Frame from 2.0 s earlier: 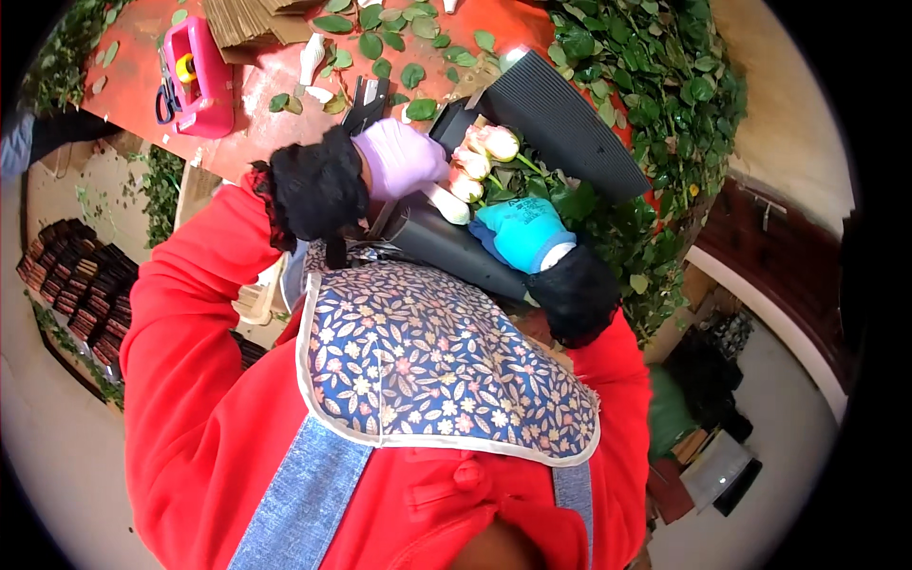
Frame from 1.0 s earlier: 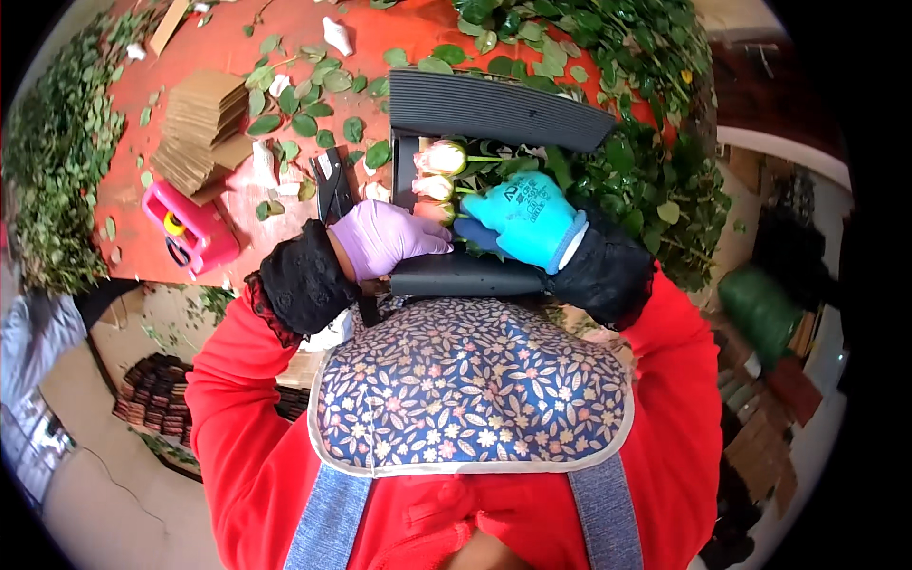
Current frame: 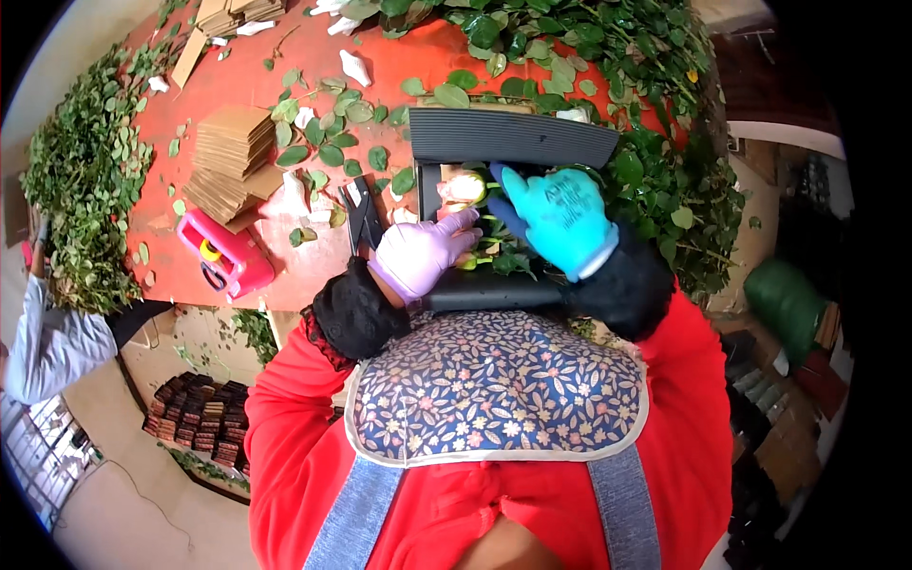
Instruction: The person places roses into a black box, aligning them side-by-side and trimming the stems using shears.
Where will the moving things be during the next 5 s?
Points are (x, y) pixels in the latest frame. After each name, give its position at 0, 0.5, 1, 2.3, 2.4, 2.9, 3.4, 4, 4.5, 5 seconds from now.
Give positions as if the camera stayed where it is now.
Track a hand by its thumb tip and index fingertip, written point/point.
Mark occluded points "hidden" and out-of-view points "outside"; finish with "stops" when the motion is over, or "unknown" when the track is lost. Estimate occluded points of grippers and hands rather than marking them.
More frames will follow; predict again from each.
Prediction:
pink and cream rose: (469, 187) (489, 182) (458, 171) stops
left hand: (461, 254)/(474, 232) (459, 237)/(478, 212) (461, 248)/(476, 211) (370, 226)/(376, 201) (380, 225)/(385, 200) (428, 218)/(436, 198) (437, 221)/(445, 200) (455, 231)/(455, 206) (472, 230)/(478, 219) (467, 238)/(473, 220)
right hand: (502, 203)/(511, 187) (513, 193)/(516, 181) (492, 177)/(495, 165) (485, 180)/(488, 165) (497, 181)/(496, 159) (514, 228)/(529, 222) (509, 233)/(520, 226) (512, 228)/(523, 222) (491, 249)/(496, 242) (483, 248)/(494, 245)

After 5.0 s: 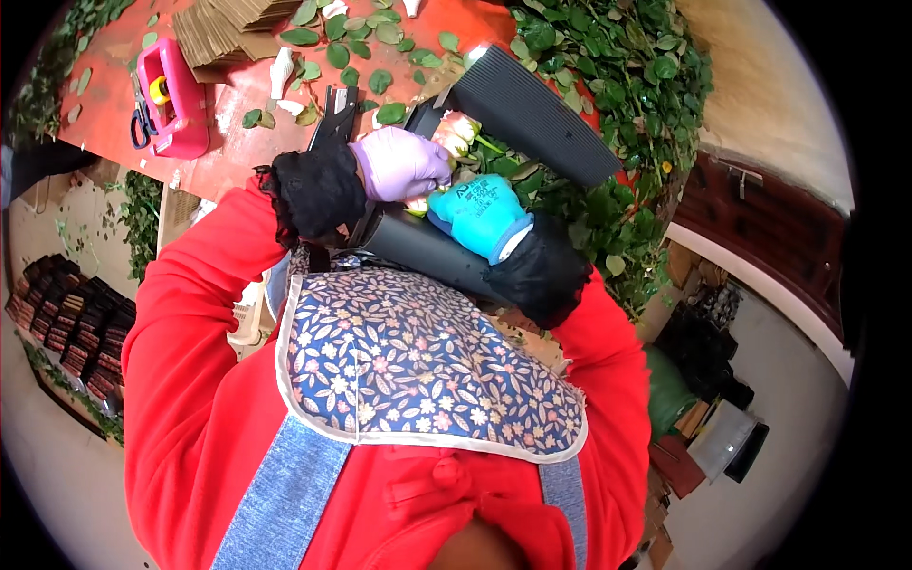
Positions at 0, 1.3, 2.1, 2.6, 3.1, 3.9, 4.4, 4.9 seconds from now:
black corrugated sheet: hidden (477, 166) (444, 186) (450, 186) (450, 186) (430, 142) (438, 140) (508, 194)
brown cardboard piece: outside outside outside outside (464, 178) (450, 176) (461, 177) (461, 177)
left hand: (430, 195)/(442, 182) (416, 194)/(435, 186) (326, 26)/(305, 16) outside (447, 178)/(432, 171) (416, 157)/(413, 131) (419, 163)/(422, 140) (437, 199)/(462, 147)
right hand: (437, 213)/(446, 215) (535, 156)/(534, 148) (472, 206)/(482, 155) (469, 205)/(479, 157) (499, 205)/(490, 165) (447, 216)/(462, 150) (450, 219)/(464, 152) (449, 221)/(465, 157)

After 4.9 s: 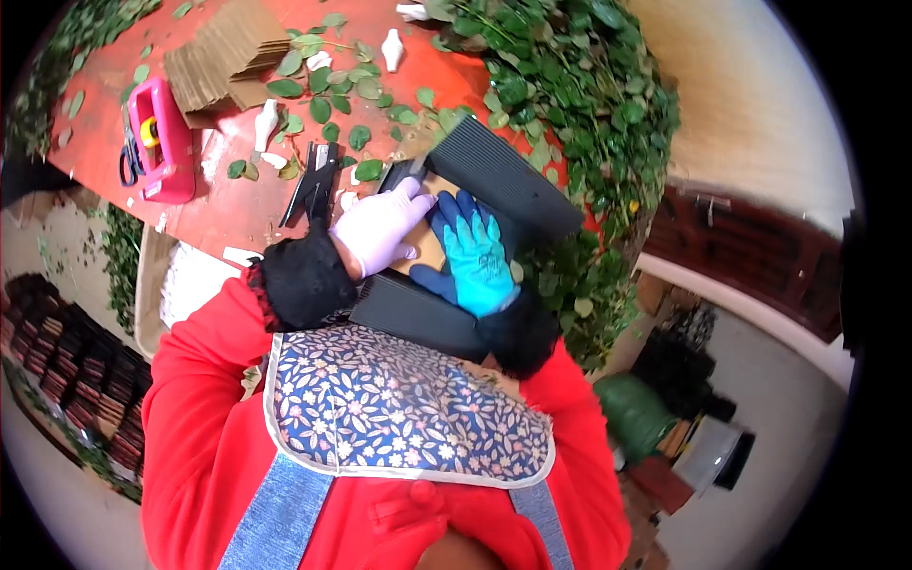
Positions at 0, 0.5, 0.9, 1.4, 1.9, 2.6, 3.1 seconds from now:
leafy rose with white net: hidden hidden hidden (559, 24) (536, 34) (482, 305) (461, 307)
left hand: (409, 250)/(433, 201) (397, 243)/(425, 182) (395, 242)/(422, 191) (399, 258)/(424, 209) (396, 258)/(429, 218) (402, 247)/(442, 213) (399, 271)/(436, 221)
right hand: (421, 270)/(436, 210) (407, 252)/(429, 197) (417, 315)/(422, 270) (576, 73)/(570, 64) (554, 75)/(559, 65) (513, 329)/(505, 318) (496, 334)/(496, 326)

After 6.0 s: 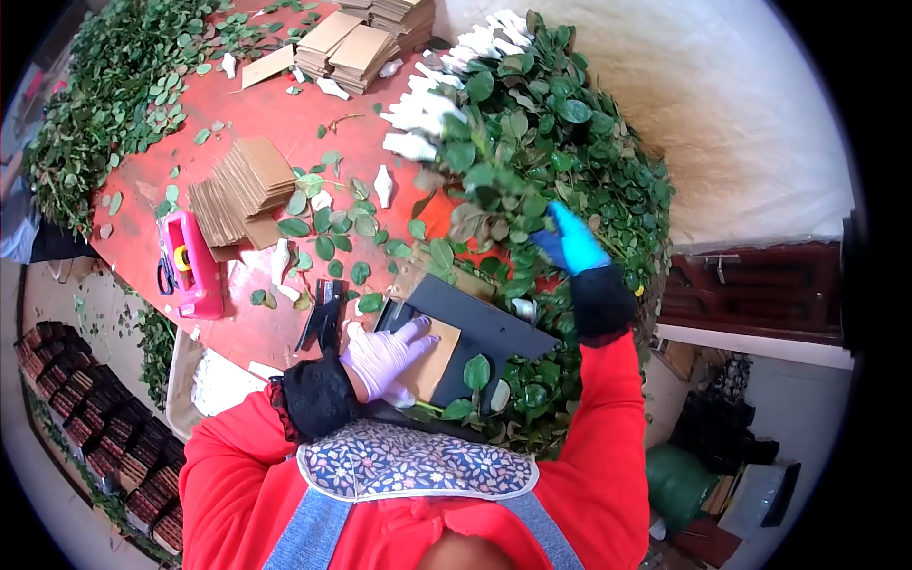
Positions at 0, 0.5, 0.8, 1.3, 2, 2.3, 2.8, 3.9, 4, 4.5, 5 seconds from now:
bunch of white-netted roses: (492, 192) (520, 377) (516, 379) (492, 380) (475, 385) (476, 382) (484, 384) (481, 385) stops
left hand: (401, 393)/(433, 336) (422, 389)/(434, 329) (403, 386)/(428, 307) (397, 379)/(403, 310) (390, 393)/(419, 380) (391, 393)/(422, 372) (394, 390)/(426, 367) (407, 377)/(417, 369) (404, 377)/(416, 368) (394, 374)/(429, 353) (417, 382)/(430, 362)
right hand: (538, 225)/(535, 205) (598, 416)/(584, 376) (572, 424)/(561, 393) (535, 411)/(529, 391) (538, 402)/(529, 377) (530, 404)/(529, 375) (535, 401)/(532, 381) (535, 386)/(537, 368) (562, 380)/(565, 364) (444, 406)/(448, 401) (461, 399)/(463, 388)

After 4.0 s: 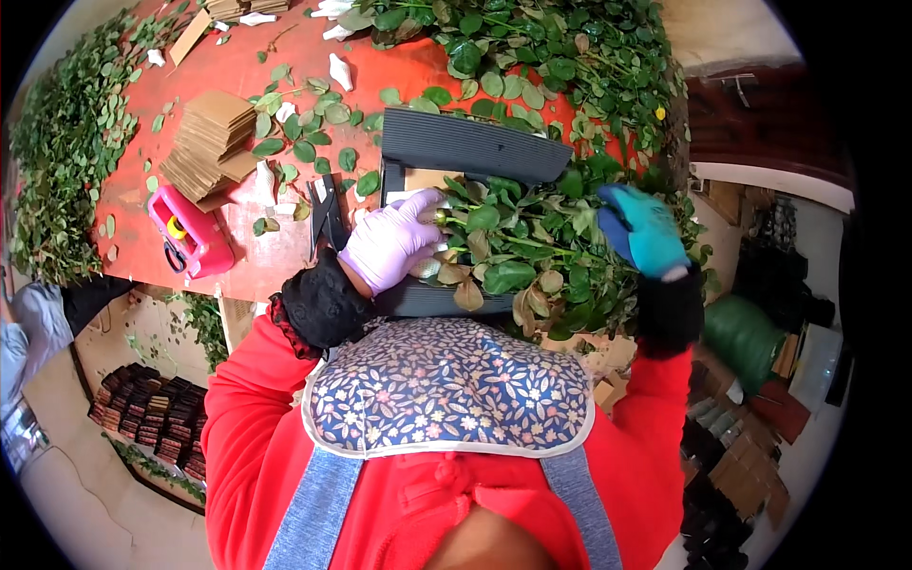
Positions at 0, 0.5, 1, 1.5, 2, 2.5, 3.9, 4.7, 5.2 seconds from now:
leafy rose with white net: hidden hidden hidden (434, 29) (417, 100) (408, 64) stops
leafy pink rose: hidden hidden hidden hidden hidden (434, 12) (496, 188) (482, 186) (487, 189)
white net bud sleeve: hidden hidden hidden hidden hidden hidden (399, 189) (423, 176) (441, 178)
left hand: (427, 250)/(436, 237) (416, 250)/(444, 216) (441, 250)/(449, 225) (439, 254)/(443, 220) (434, 258)/(452, 235) (440, 255)/(458, 225) (423, 241)/(426, 211) (424, 240)/(451, 212) (429, 243)/(450, 217)
right hand: (604, 212)/(602, 193) (480, 271)/(483, 263) (497, 258)/(497, 246) (469, 23)/(472, 14) (467, 92)/(469, 90) (442, 28)/(445, 24) (547, 205)/(529, 181) (483, 196)/(475, 174) (486, 204)/(484, 187)

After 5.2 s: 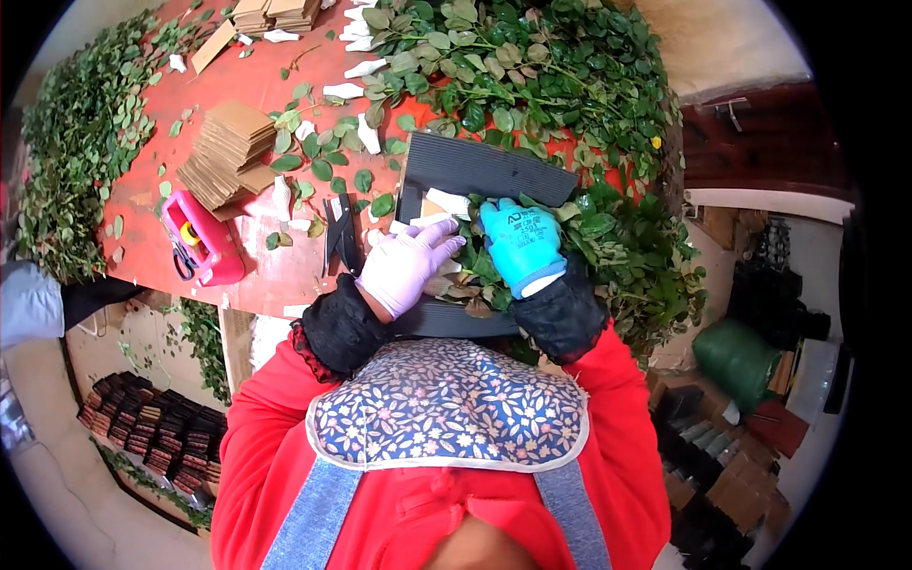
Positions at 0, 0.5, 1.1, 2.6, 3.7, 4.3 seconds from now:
leafy pink rose: (492, 214) (483, 211) (482, 221) (476, 209) (778, 361) hidden
left hand: (436, 263)/(457, 239) (437, 263)/(458, 239) (423, 216)/(425, 195) (436, 267)/(450, 235) (449, 261)/(465, 240) (447, 265)/(460, 239)
right hand: (491, 227)/(489, 211) (478, 224)/(477, 207) (490, 229)/(479, 205) (490, 230)/(471, 204) (814, 414)/(825, 384) (550, 113)/(539, 87)

